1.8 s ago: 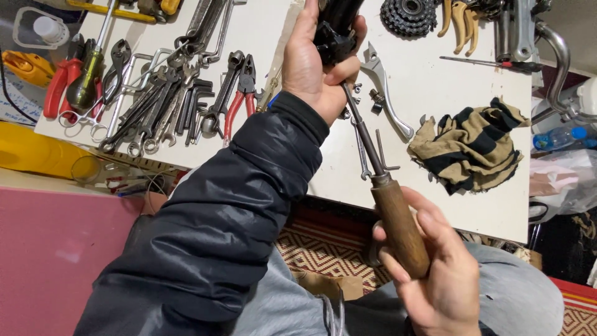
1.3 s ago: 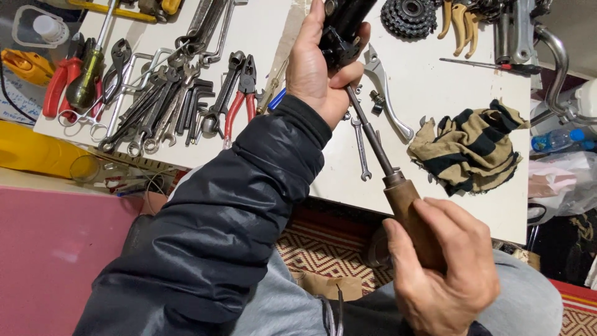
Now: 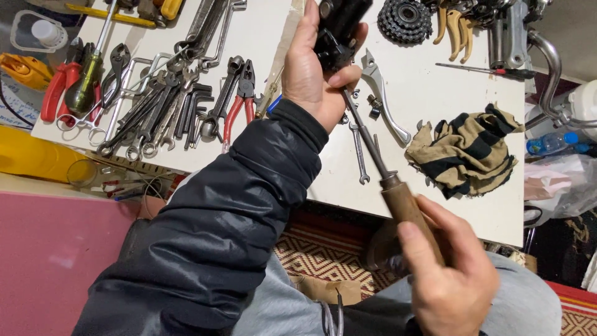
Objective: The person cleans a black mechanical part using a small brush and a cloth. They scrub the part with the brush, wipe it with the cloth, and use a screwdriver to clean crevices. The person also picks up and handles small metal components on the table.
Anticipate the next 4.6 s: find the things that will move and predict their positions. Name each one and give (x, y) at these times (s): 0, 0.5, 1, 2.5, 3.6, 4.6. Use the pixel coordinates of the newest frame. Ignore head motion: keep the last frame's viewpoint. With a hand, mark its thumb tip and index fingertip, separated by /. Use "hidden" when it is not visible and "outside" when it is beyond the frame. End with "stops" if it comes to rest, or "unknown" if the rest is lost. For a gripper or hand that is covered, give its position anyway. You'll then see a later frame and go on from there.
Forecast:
left hand: (310, 2)/(335, 8) (308, 1)/(328, 3) (313, 5)/(333, 6) (323, 15)/(358, 20) (320, 7)/(344, 16) (323, 10)/(350, 16)
right hand: (407, 226)/(425, 199) (428, 211)/(397, 194) (433, 214)/(405, 193) (445, 208)/(426, 192) (424, 216)/(400, 193) (394, 224)/(417, 195)

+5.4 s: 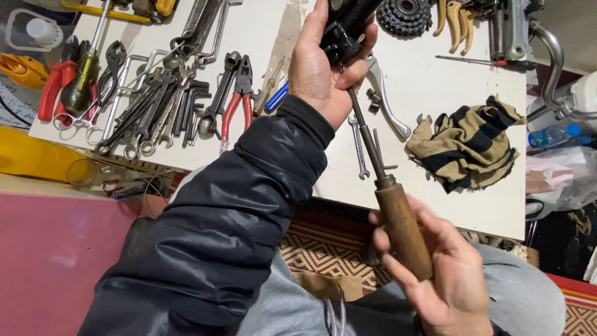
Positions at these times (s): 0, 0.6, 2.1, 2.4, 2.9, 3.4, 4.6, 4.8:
black brake master cylinder: (347, 27) (349, 28) (353, 32) (354, 30) (361, 48) (366, 60) (384, 72) (380, 58)
wooden-handled screwdriver: (385, 183) (384, 185) (395, 191) (401, 193) (497, 179) (494, 179) (489, 180) (487, 169)
left hand: (324, 0)/(351, 4) (329, 3)/(353, 9) (328, 7)/(349, 12) (333, 5)/(351, 12) (344, 36)/(342, 35) (353, 46)/(350, 47) (376, 60)/(372, 56) (368, 42)/(365, 46)
right hand: (426, 215)/(395, 195) (418, 211)/(383, 202) (404, 235)/(414, 205) (405, 237)/(422, 205) (506, 223)/(519, 193) (503, 226)/(514, 196) (497, 225)/(506, 195) (485, 205)/(504, 183)

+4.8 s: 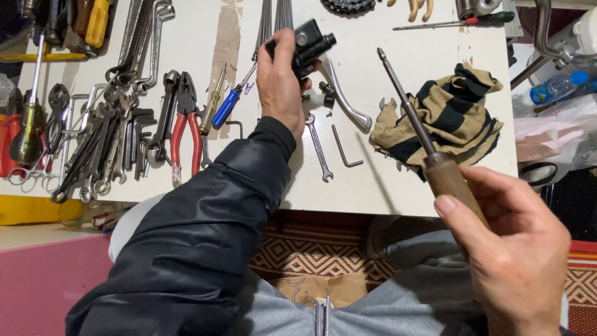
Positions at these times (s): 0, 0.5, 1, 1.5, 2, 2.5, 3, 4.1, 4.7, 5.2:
black brake master cylinder: (309, 49) (263, 61) (258, 75) (274, 79) (284, 79) (288, 85) (292, 85) (284, 74) (248, 50) (248, 46)
wooden-handled screwdriver: (434, 159) (392, 109) (371, 114) (340, 60) stops
small black switch: hidden hidden hidden (280, 102) (287, 105) (293, 109) (297, 109) (336, 98) (328, 94) (301, 96)
left hand: (284, 35)/(292, 38) (226, 53)/(263, 50) (234, 67)/(251, 74) (252, 65)/(265, 72) (261, 63)/(274, 72) (274, 73)/(281, 82) (282, 77)/(285, 83) (266, 66)/(275, 81) (233, 43)/(247, 66) (232, 36)/(247, 55)
right hand: (439, 200)/(461, 170) (395, 123)/(410, 103) (371, 118)/(393, 90) (287, 108)/(294, 86) (287, 107)/(297, 88) (296, 109)/(304, 92) (301, 112)/(310, 94) (338, 102)/(344, 82) (328, 100)/(327, 80) (306, 101)/(298, 88)

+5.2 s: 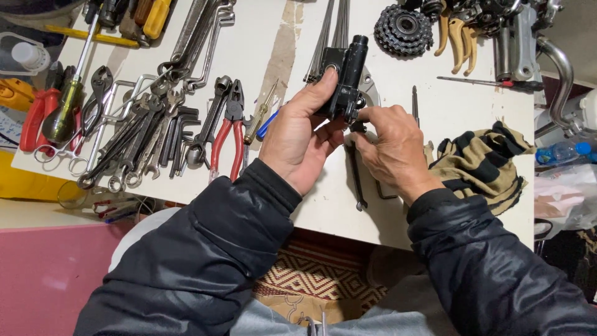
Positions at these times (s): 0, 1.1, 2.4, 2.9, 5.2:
black brake master cylinder: (345, 79) (332, 86) (261, 123) (248, 126) (305, 133)
tan and black striped cloth: (479, 170) (479, 170) (479, 170) (479, 170) (528, 206)
left hand: (338, 70)/(336, 86) (316, 73)/(335, 93) (239, 117)/(278, 117) (223, 115)/(276, 119) (304, 127)/(309, 135)
right hand: (360, 132)/(357, 119) (400, 113)/(401, 109) (529, 278)/(526, 262) (460, 230)/(473, 204) (591, 187)/outside

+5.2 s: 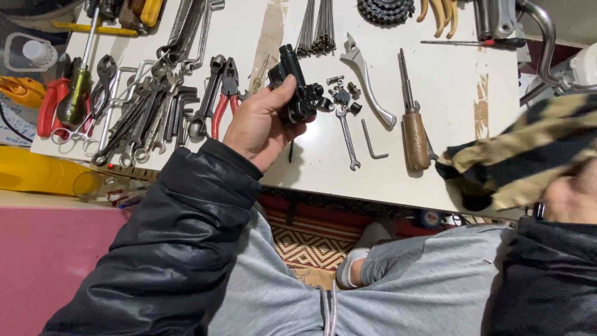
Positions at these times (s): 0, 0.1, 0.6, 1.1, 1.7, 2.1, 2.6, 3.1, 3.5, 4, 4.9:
black brake master cylinder: (293, 86) (293, 86) (286, 83) (277, 78) (273, 78) (274, 77) (273, 80) (276, 80) (279, 85) (297, 92) (317, 97)
tan and black striped cloth: (518, 157) (497, 152) (476, 140) (476, 140) (476, 140) (476, 140) (476, 140) (476, 140) (457, 154) (513, 135) (337, 147)
small black switch: (341, 97) (341, 97) (341, 97) (341, 97) (329, 88) (323, 85) (323, 74) (323, 74) (323, 74) (323, 74) hidden
left hand: (291, 78)/(298, 90) (290, 77)/(296, 89) (284, 75)/(290, 89) (273, 70)/(280, 84) (270, 68)/(280, 81) (269, 67)/(278, 81) (271, 69)/(280, 83) (275, 74)/(281, 78) (280, 81)/(284, 89) (293, 81)/(306, 89) (319, 93)/(331, 110)
right hand: (575, 130)/(584, 122) (530, 122)/(542, 115) (385, 128)/(381, 112) (365, 109)/(355, 99) (347, 93)/(338, 87) (332, 106)/(340, 94) (332, 95)/(335, 94) (387, 99)/(399, 83) (431, 141)/(453, 109) (537, 105)/(552, 82) (340, 107)/(347, 94)

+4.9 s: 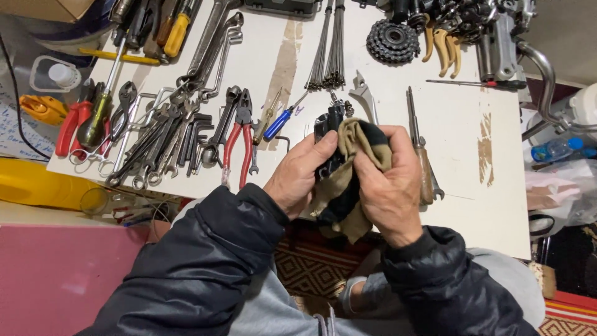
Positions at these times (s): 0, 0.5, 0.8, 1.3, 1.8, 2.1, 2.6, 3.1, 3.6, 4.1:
black brake master cylinder: (332, 135) (332, 136) (334, 134) (335, 130) (339, 137) (331, 138) (320, 132) (321, 134) stops
tan and black striped cloth: (349, 182) (348, 178) (351, 179) (349, 175) (354, 175) (340, 178) (349, 175) (325, 176) stops
left hand: (335, 133)/(345, 148) (335, 134)/(346, 146) (342, 130)/(343, 136) (347, 138)/(347, 125) (352, 150)/(350, 129) (330, 132)/(343, 140) (317, 115)/(330, 120) (325, 126)/(334, 125) (320, 123)/(333, 127) (332, 131)/(334, 136)
right hand: (355, 147)/(361, 136) (357, 157)/(360, 148) (360, 158)/(370, 158) (362, 142)/(361, 147) (369, 145)/(369, 146) (356, 165)/(361, 155) (395, 132)/(393, 129) (345, 151)/(348, 137) (349, 158)/(348, 139) (350, 157)/(349, 143)

